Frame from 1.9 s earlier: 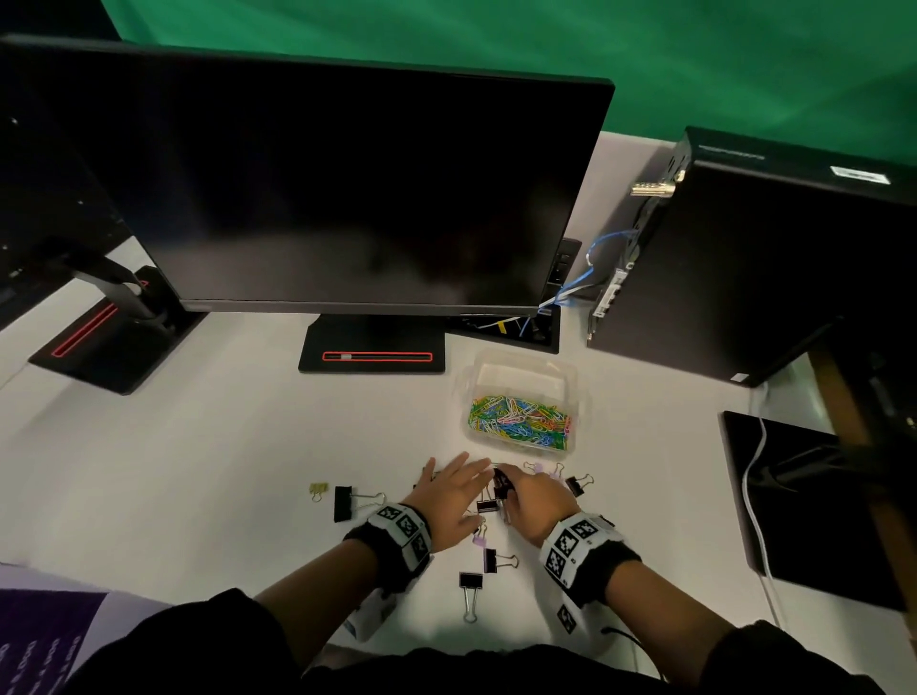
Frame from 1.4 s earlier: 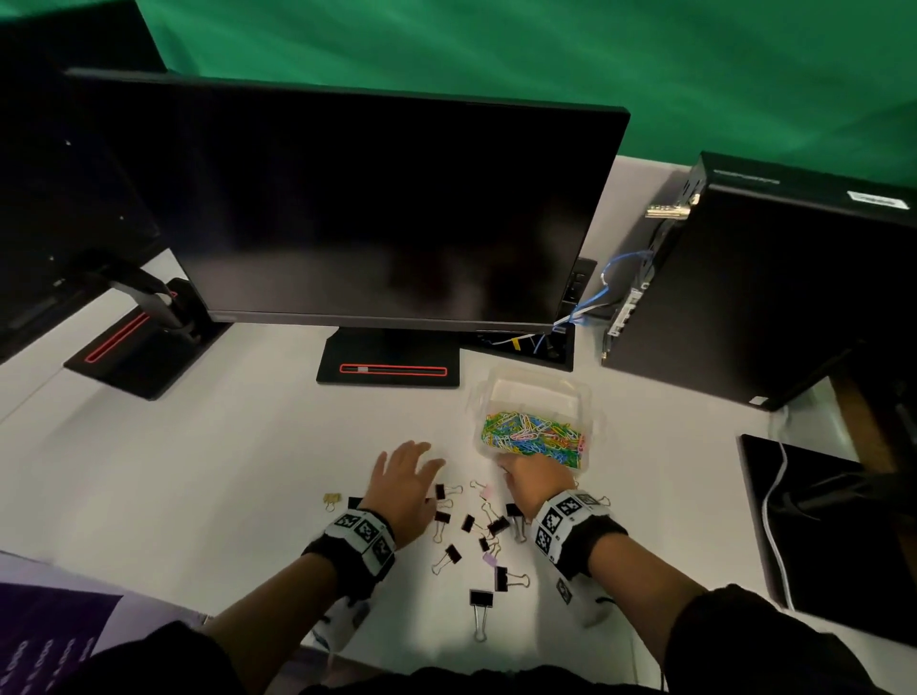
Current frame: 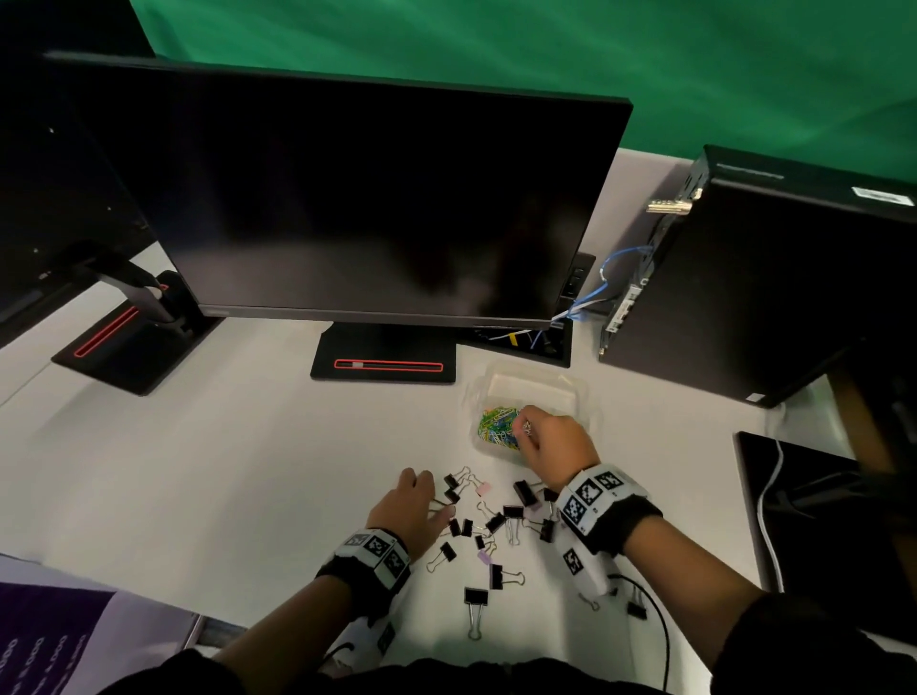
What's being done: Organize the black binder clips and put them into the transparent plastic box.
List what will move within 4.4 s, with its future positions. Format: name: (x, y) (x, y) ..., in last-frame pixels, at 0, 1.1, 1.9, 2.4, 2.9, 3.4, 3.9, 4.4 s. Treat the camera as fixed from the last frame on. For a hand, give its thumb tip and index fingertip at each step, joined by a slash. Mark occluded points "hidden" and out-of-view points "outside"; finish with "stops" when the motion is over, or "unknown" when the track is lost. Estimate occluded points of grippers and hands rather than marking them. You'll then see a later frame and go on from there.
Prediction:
large black binder clip: hidden (427, 496) (414, 489) (414, 489) (414, 486) (413, 483) (413, 480) hidden
left hand: (452, 504)/(429, 493) (455, 548)/(438, 466) (472, 570)/(484, 553) (490, 529)/(494, 516) (519, 453)/(516, 460) (504, 452)/(498, 423) (437, 578)/(439, 450) (480, 551)/(472, 482)
right hand: (519, 424)/(518, 427) (585, 619)/(604, 524) (510, 526)/(495, 491) (535, 526)/(525, 501) (552, 522)/(554, 484) (576, 579)/(584, 493) (555, 592)/(553, 474) (514, 549)/(507, 483)

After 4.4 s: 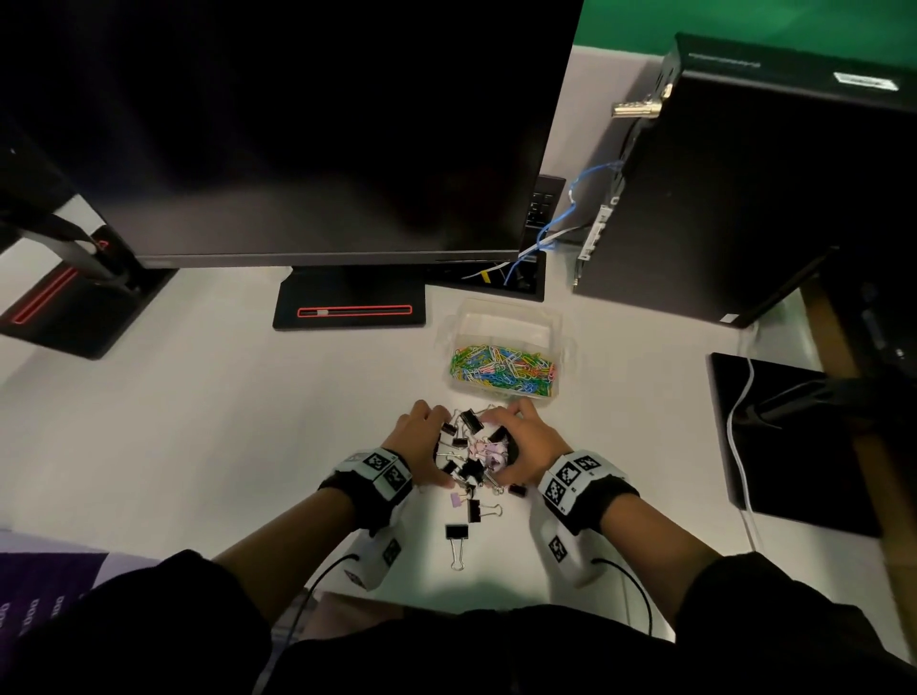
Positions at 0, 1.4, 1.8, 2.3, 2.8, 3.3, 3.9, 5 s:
black binder clip: hidden (480, 421) (480, 421) (481, 426) (481, 337) (503, 304) (503, 326) (482, 316)
few black binder clips: hidden (520, 443) (533, 441) (526, 445) (555, 321) (541, 322) stops
left hand: (457, 484)/(447, 421) (409, 391)/(406, 399) (482, 446)/(479, 404) (492, 432)/(474, 399) (495, 341)/(495, 340) (516, 311)/(510, 307) (497, 325)/(517, 328) (467, 482)/(475, 437)
right hand: (491, 480)/(482, 419) (497, 454)/(498, 435) (515, 463)/(508, 433) (523, 448)/(519, 446) (541, 333)/(542, 325) (526, 336)/(528, 321) (540, 334)/(534, 322) (521, 463)/(505, 427)

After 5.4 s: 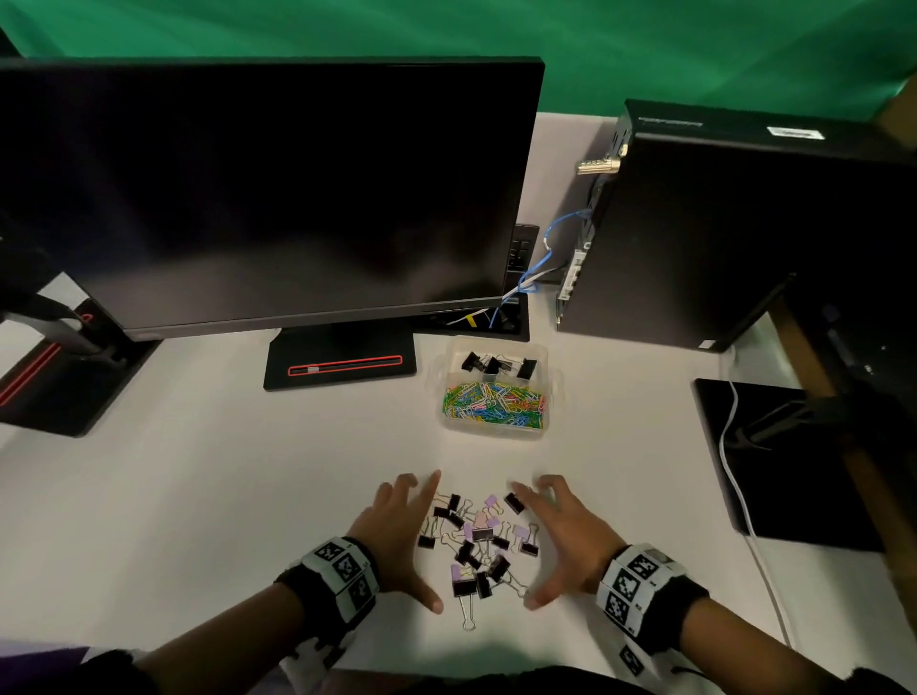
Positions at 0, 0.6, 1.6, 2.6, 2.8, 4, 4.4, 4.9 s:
bunch of black and purple binder clips: (502, 536) (493, 516) (539, 440) (516, 359) stops
small bunch of binder clips: (451, 516) (462, 517) (456, 406) (484, 360) stops
bunch of black binder clips: hidden hidden hidden hidden hidden (503, 534) (496, 512) (518, 488)
small bunch of binder clips: hidden hidden hidden hidden hidden (450, 535) (464, 515) (461, 510)
left hand: (446, 608)/(438, 469) (474, 530)/(465, 503) (463, 413)/(471, 412) (454, 359)/(481, 359) (439, 394)/(455, 391) (460, 580)/(450, 475) (469, 526)/(468, 500) (450, 506)/(460, 500)
right hand: (525, 604)/(513, 478) (479, 544)/(475, 497) (529, 461)/(522, 452) (529, 347)/(509, 348) (537, 370)/(522, 371) (510, 587)/(504, 475) (479, 539)/(474, 501) (519, 511)/(509, 503)

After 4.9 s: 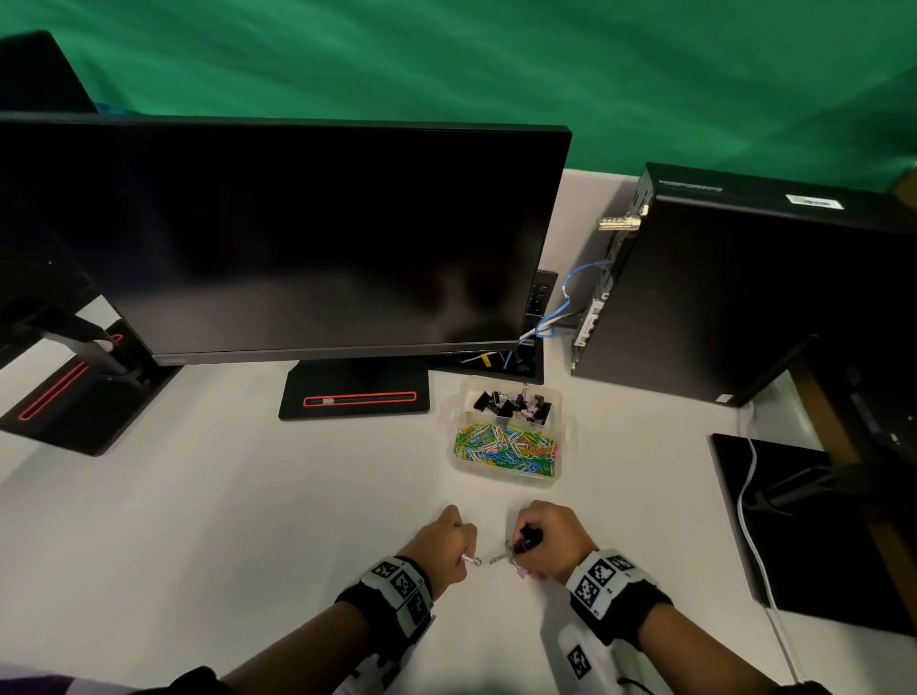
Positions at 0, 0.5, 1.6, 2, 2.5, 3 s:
small purple binder clip: (519, 573) (519, 573) (519, 573) (519, 573) (529, 557) (538, 543)
bunch of black binder clips: (527, 539) (542, 410) (519, 434) (532, 442) (538, 432) (538, 432)
small bunch of binder clips: (467, 557) (470, 546) (480, 451) (484, 417) (496, 427) (496, 427)
left hand: (457, 553)/(467, 546) (463, 542)/(466, 537) (469, 498)/(479, 496) (489, 417)/(496, 420) (481, 413)/(501, 409) (468, 452)/(482, 425)
right hand: (527, 563)/(518, 555) (526, 429)/(528, 421) (521, 438)/(499, 431) (537, 446)/(518, 424) (515, 563)/(507, 539) (532, 559)/(522, 558)

